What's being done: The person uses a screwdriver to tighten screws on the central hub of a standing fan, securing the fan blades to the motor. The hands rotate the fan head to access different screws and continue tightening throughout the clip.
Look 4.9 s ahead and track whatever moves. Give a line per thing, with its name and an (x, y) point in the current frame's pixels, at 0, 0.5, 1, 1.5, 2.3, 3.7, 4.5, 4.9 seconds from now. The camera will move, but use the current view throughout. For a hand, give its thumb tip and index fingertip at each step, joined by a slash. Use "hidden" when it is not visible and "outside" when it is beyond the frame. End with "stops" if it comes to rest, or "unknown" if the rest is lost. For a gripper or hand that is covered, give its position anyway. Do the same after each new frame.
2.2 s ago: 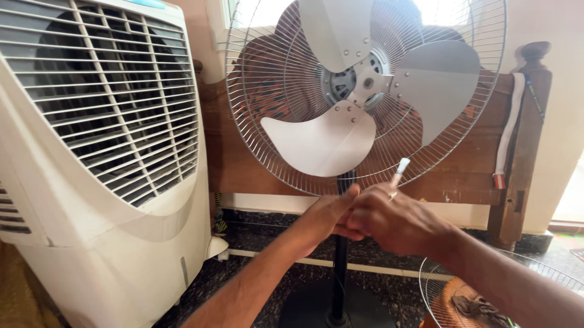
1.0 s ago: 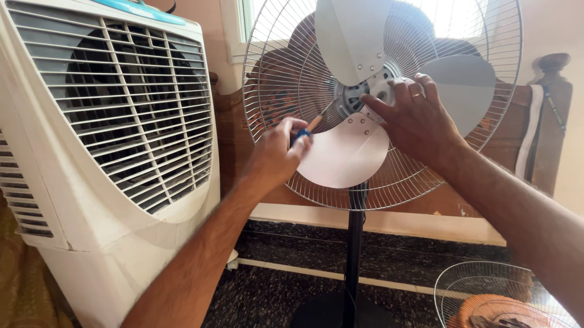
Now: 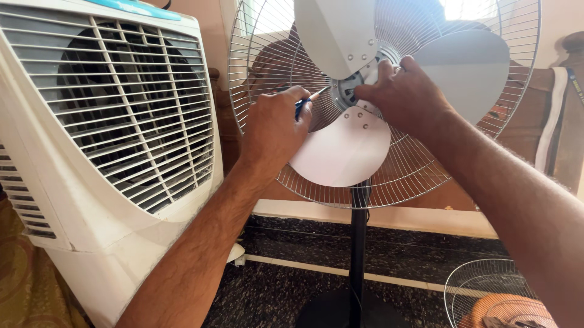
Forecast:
blue-handled screwdriver: (309, 99) (311, 97) (311, 96) (315, 95) hidden (321, 81) stops
left hand: (310, 104)/(308, 95) (317, 98)/(311, 97) (318, 96)/(311, 102) (323, 94)/(316, 103) (338, 95)/(317, 70) (335, 76)/(319, 78) (342, 81)/(323, 79) (342, 81)/(324, 80)
right hand: (379, 95)/(368, 94) (376, 93)/(363, 93) (378, 93)/(361, 87) (376, 94)/(358, 88) (376, 96)/(361, 87) (376, 96)/(359, 87) stops

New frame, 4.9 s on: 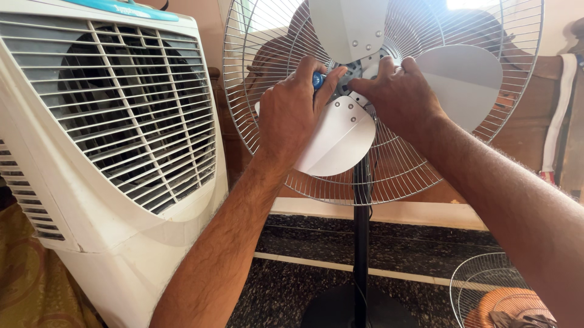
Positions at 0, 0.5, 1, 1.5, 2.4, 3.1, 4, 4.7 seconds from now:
blue-handled screwdriver: (320, 80) (323, 78) (323, 78) (314, 78) (326, 86) (317, 89) (346, 90) (312, 83)
left hand: (339, 77)/(320, 77) (342, 79)/(323, 77) (343, 77)/(324, 75) (336, 73)/(319, 72) (343, 84)/(328, 83) (335, 85)/(326, 82) (364, 83)/(338, 75) (327, 58)/(337, 80)
right hand: (371, 93)/(355, 79) (373, 92)/(355, 76) (373, 91)/(344, 76) (384, 97)/(346, 84) (382, 98)/(352, 76) (387, 102)/(346, 82) (385, 94)/(365, 81) (379, 93)/(346, 78)

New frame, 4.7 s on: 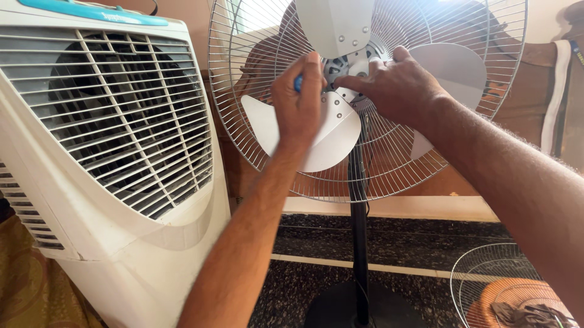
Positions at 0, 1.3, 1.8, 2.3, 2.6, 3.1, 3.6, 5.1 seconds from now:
blue-handled screwdriver: (300, 84) (314, 74) (310, 76) (313, 79) (310, 79) (313, 81) (317, 92) (289, 87)
left hand: (313, 58)/(326, 80) (285, 51)/(305, 82) (270, 62)/(300, 80) (273, 63)/(303, 83) (276, 63)/(303, 84) (283, 64)/(310, 89) (327, 69)/(336, 92) (292, 58)/(304, 97)

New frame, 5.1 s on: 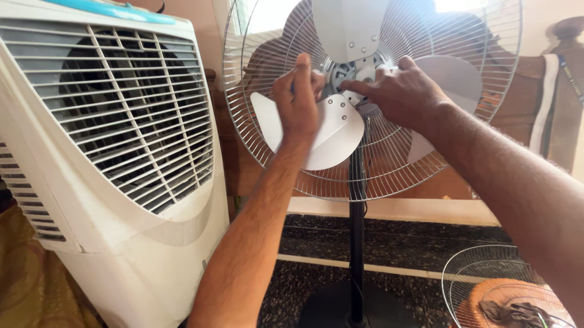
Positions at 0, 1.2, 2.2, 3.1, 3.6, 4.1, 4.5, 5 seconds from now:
blue-handled screwdriver: (297, 87) (382, 144) (405, 146) (384, 143) (384, 135) (380, 133) (377, 130) (373, 129)
left hand: (301, 60)/(310, 97) (382, 121)/(398, 125) (368, 84)/(350, 92) (380, 93)/(348, 79) (376, 108)/(360, 68) (376, 106)/(363, 65) stops
right hand: (373, 95)/(339, 80) (391, 93)/(364, 108) (411, 159)/(407, 144) (399, 161)/(397, 144) (403, 156)/(383, 127) (396, 155)/(378, 126) (395, 152)/(376, 125) (394, 151)/(373, 126)

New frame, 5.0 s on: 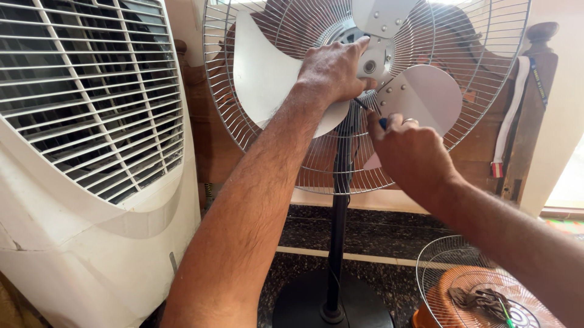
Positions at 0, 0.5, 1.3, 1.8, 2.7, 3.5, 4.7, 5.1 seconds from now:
blue-handled screwdriver: (374, 115) (379, 114) (441, 105) (447, 88) (418, 73) (417, 71) (479, 63) (441, 51)
left hand: (376, 89)/(365, 41) (379, 91)/(367, 41) (401, 63)/(372, 46) (392, 66)/(373, 58) (388, 72)/(371, 57) (390, 73)/(374, 58) (388, 77)/(372, 47) (348, 114)/(333, 101)
right hand: (395, 140)/(374, 112) (396, 132)/(372, 105) (472, 135)/(463, 109) (452, 98)/(457, 86) (422, 90)/(427, 80) (415, 86)/(432, 87) (490, 73)/(489, 66) (450, 65)/(458, 45)

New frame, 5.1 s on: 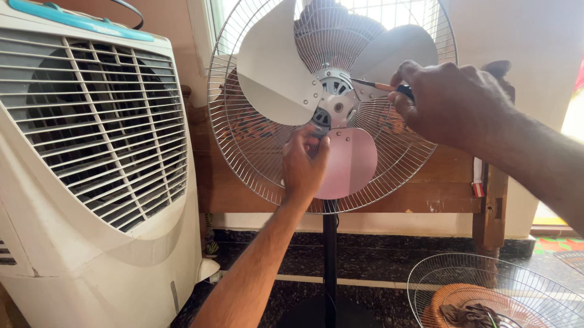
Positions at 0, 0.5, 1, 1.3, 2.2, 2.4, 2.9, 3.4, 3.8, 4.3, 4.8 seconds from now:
blue-handled screwdriver: (387, 87) (355, 80) (347, 82) (341, 76) (336, 71) (337, 73) (337, 74) (337, 73) stops
left hand: (326, 140)/(313, 130) (340, 110)/(335, 105) (343, 97)/(349, 101) (342, 95)/(346, 101) (345, 95)/(351, 100) (345, 96)/(350, 101) stops
right hand: (393, 98)/(400, 83) (358, 88)/(374, 81) (350, 86)/(357, 86) (348, 82)/(353, 81) (344, 75)/(349, 76) (343, 74)/(349, 75) (339, 73)/(350, 76) (359, 76)/(349, 72) (353, 72)/(352, 68) (362, 75)/(363, 76) (353, 74)/(354, 73)

